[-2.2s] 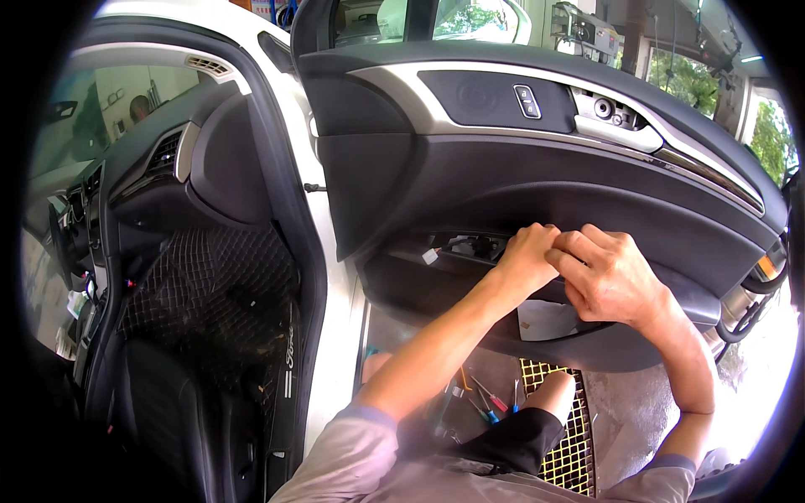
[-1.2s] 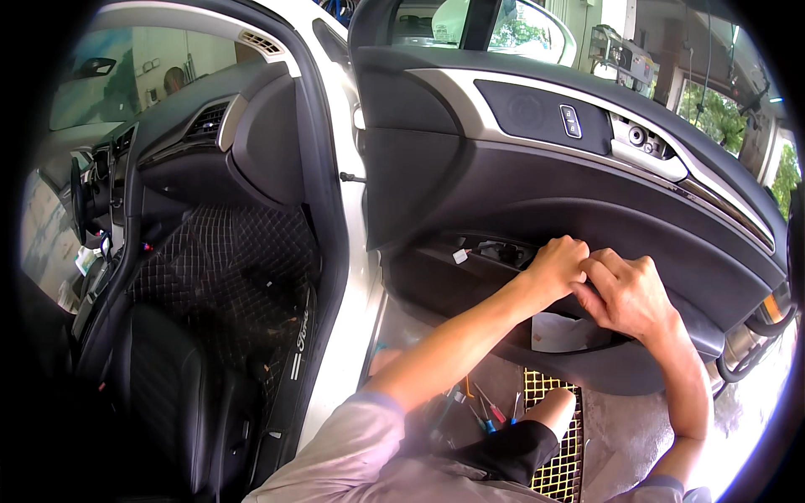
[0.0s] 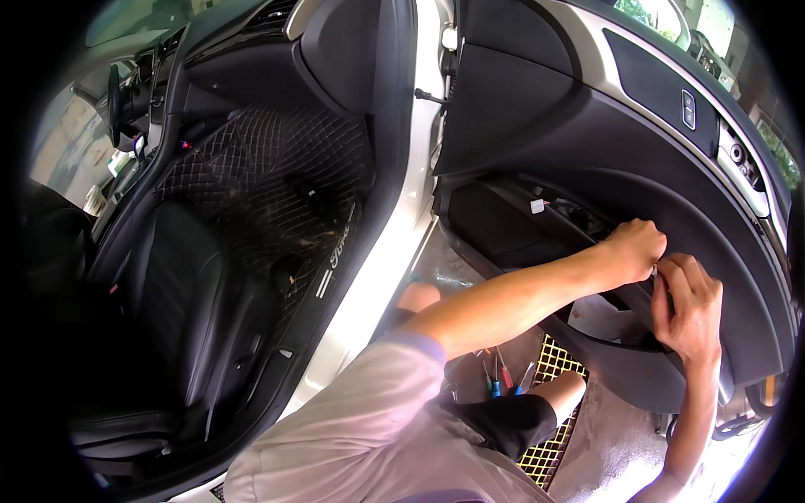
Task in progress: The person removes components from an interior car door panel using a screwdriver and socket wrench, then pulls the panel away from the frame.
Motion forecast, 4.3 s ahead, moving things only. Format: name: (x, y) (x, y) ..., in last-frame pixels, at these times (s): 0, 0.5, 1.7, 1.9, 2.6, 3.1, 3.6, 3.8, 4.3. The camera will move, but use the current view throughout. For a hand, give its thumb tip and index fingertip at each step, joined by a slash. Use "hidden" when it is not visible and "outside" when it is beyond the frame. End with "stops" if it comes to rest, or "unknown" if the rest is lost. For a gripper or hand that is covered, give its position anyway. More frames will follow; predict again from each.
left hand: (644, 259)/(645, 260) (649, 261)/(652, 262) (646, 258)/(650, 259) (648, 260)/(649, 261) (646, 264)/(640, 260) (647, 263)/(635, 260) (642, 261)/(628, 255) stops
right hand: (664, 276)/(664, 259) (667, 265)/(662, 248) (662, 266)/(658, 249) (667, 270)/(657, 249) (663, 276)/(655, 255) (654, 291)/(658, 265) (652, 289)/(656, 270) (647, 282)/(658, 271) (652, 291)/(662, 278)

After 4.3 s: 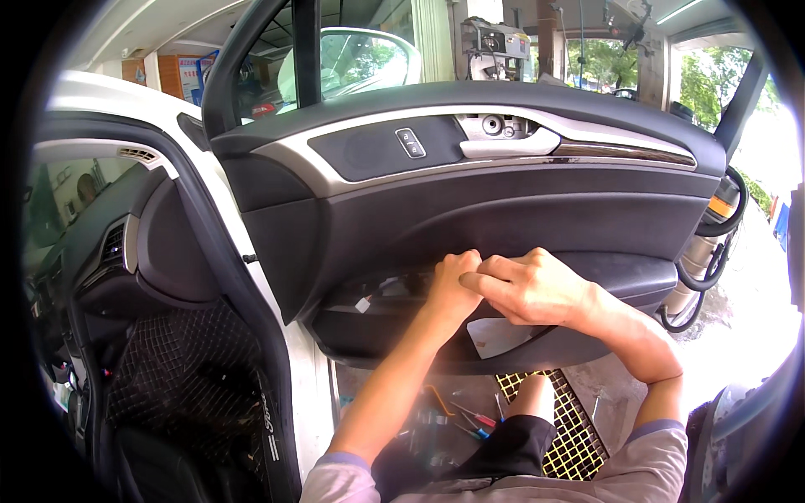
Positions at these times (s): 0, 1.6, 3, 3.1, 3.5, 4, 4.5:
black interior door panel: (478, 220) (478, 220) (478, 220) (478, 220) (478, 220) (478, 220) (466, 244)
black-handled socket driver: hidden (367, 389) (448, 428) (440, 430) hidden hidden hidden
small metal screw: hidden (315, 401) (263, 405) (262, 406) hidden hidden hidden
left hand: (487, 272)/(474, 275) (306, 406)/(304, 401) (264, 408)/(260, 407) (264, 408)/(260, 406) (259, 409)/(255, 406) (320, 372)/(339, 367) (342, 355)/(362, 342)
right hand: (499, 297)/(495, 284) (325, 399)/(320, 390) (441, 447)/(450, 450) (433, 452)/(441, 453) (408, 447)/(416, 450) (559, 364)/(542, 359) (572, 352)/(561, 340)

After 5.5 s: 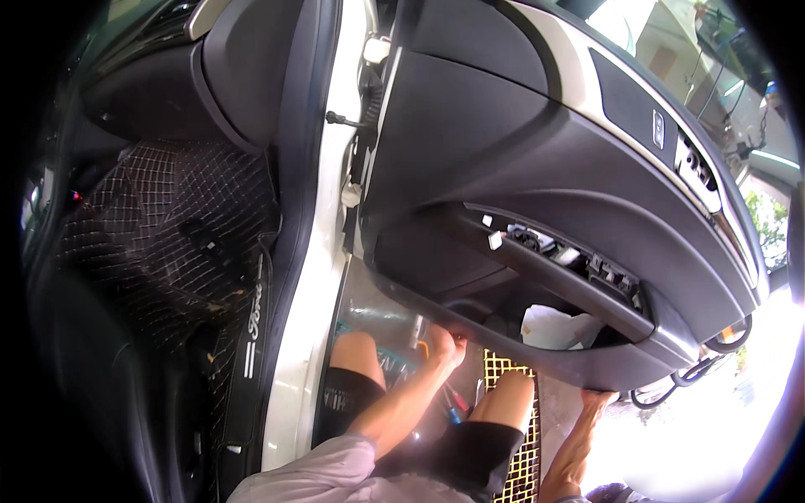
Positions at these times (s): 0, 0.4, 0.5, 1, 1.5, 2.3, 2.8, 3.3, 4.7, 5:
black interior door panel: (579, 220) (567, 196) (578, 203) (550, 204) (563, 221) (572, 224) (553, 241) (558, 239) (569, 261) (592, 286)
left hand: (435, 313)/(445, 314) (457, 321)/(464, 317) (455, 317)/(463, 313) (454, 303)/(469, 303) (456, 306)/(468, 304) (448, 308)/(463, 307) (441, 307)/(451, 306) (435, 308)/(456, 313) (509, 343)/(501, 332) (509, 331)/(478, 317)
right hand: (598, 370)/(595, 360) (613, 377)/(609, 373) (607, 375)/(614, 371) (461, 321)/(498, 308) (475, 340)/(499, 322) (484, 344)/(494, 333) (481, 344)/(484, 334) (475, 347)/(476, 340) (582, 381)/(584, 374) (565, 371)/(574, 359)

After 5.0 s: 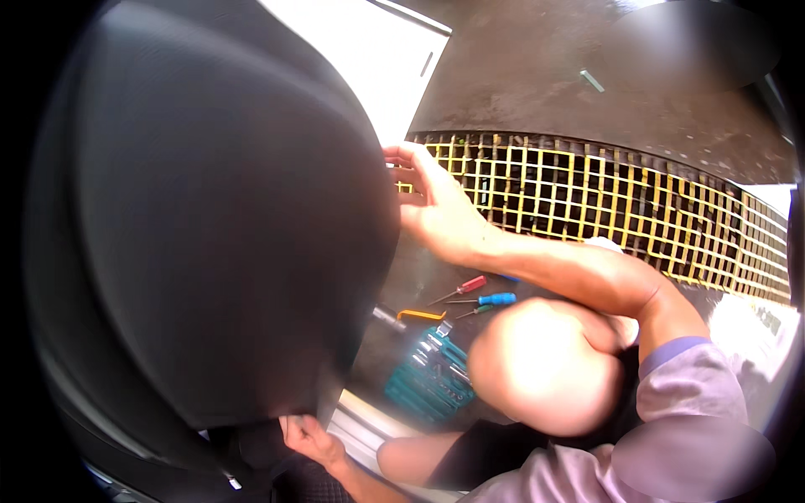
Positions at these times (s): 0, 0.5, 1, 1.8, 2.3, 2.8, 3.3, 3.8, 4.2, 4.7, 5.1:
black interior door panel: (201, 239) (174, 283) (164, 289) (175, 311) stops
thin teal-handled screwdriver: (478, 311) (478, 311) (478, 311) (468, 311) (461, 315) (430, 301) (371, 272) (356, 266) (356, 271) (349, 274) (345, 271)
left hand: (301, 416)/(306, 403) (253, 451)/(246, 412) (245, 445)/(223, 410) (320, 368)/(324, 327) (327, 381)/(326, 334) (323, 372)/(325, 324) (325, 378)/(326, 329) (323, 371)/(324, 328) (328, 365)/(326, 328) (326, 380)/(322, 350) (322, 381)/(320, 355)
right hand: (396, 200)/(379, 150) (404, 236)/(377, 162) (407, 213)/(380, 160) (487, 317)/(481, 312) (479, 331)/(477, 329) (441, 324)/(437, 325) (396, 278)/(392, 273) (374, 274)/(374, 269) (377, 286)/(380, 278) (376, 290)/(376, 279) (368, 291)/(377, 275)

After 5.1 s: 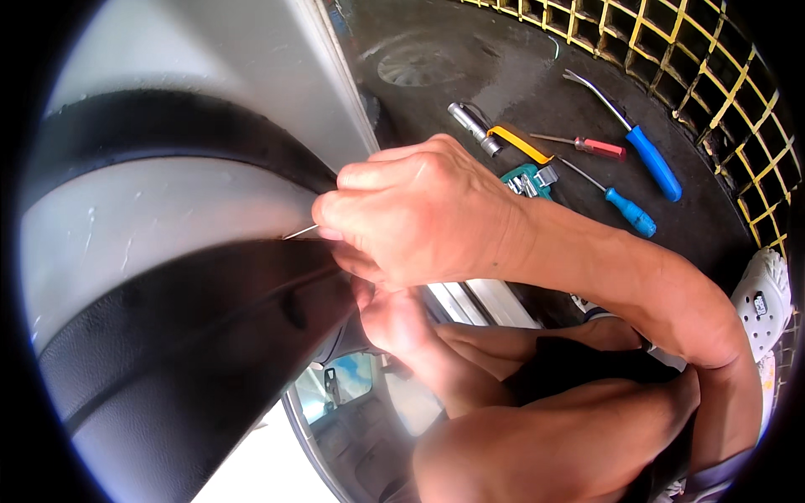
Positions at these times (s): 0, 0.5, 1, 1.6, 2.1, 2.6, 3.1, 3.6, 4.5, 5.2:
black interior door panel: (176, 352) (177, 350) (174, 311) (178, 296) (196, 271) (212, 288) (193, 276) (183, 265) (198, 239) (173, 261)
thin teal-handled screwdriver: (306, 230) hidden hidden hidden hidden (563, 228) (558, 293) (550, 343) hidden hidden
left hand: (352, 281)/(351, 245) (354, 281)/(349, 252) (358, 272)/(351, 225) (361, 278)/(351, 218) (357, 258)/(335, 220) (348, 254)/(340, 221) (359, 221)/(350, 187) (363, 195)/(348, 162) (325, 233)/(302, 209) (314, 245)/(291, 221)
right hand: (360, 240)/(365, 227) (333, 228)/(352, 213) (273, 164)/(279, 152) (279, 139)/(296, 122) (289, 136)/(306, 118) (587, 208)/(594, 196) (594, 253)/(595, 244) (79, 274)/(189, 177) (73, 142)/(143, 86) unknown

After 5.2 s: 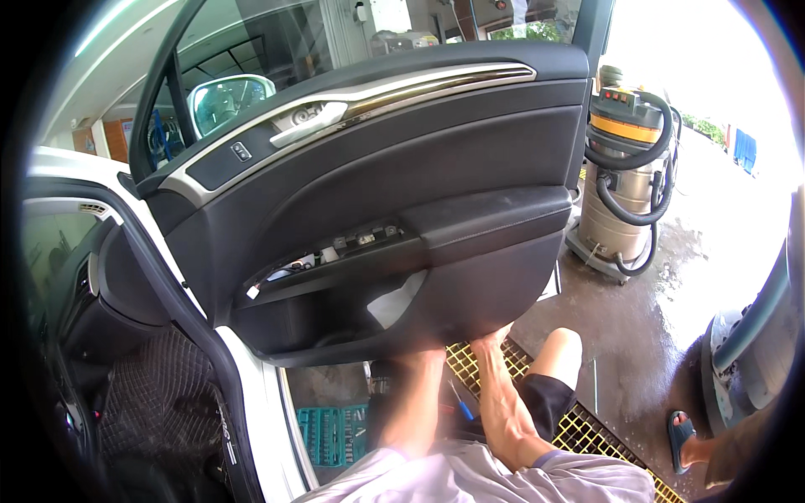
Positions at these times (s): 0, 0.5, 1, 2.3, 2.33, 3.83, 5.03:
black interior door panel: (377, 207) (372, 212) (380, 214) (377, 233) (373, 239) (376, 226) (367, 214)
left hand: (414, 320)/(424, 311) (411, 317)/(420, 308) (410, 320)/(418, 311) (406, 337)/(413, 330) (400, 341)/(407, 334) (255, 341)/(276, 333) (262, 336)/(281, 329)
right hand: (513, 302)/(495, 292) (487, 299)/(488, 295) (479, 302)/(496, 304) (504, 324)/(494, 313) (505, 321)/(488, 313) (523, 308)/(508, 304) (514, 298)/(500, 297)

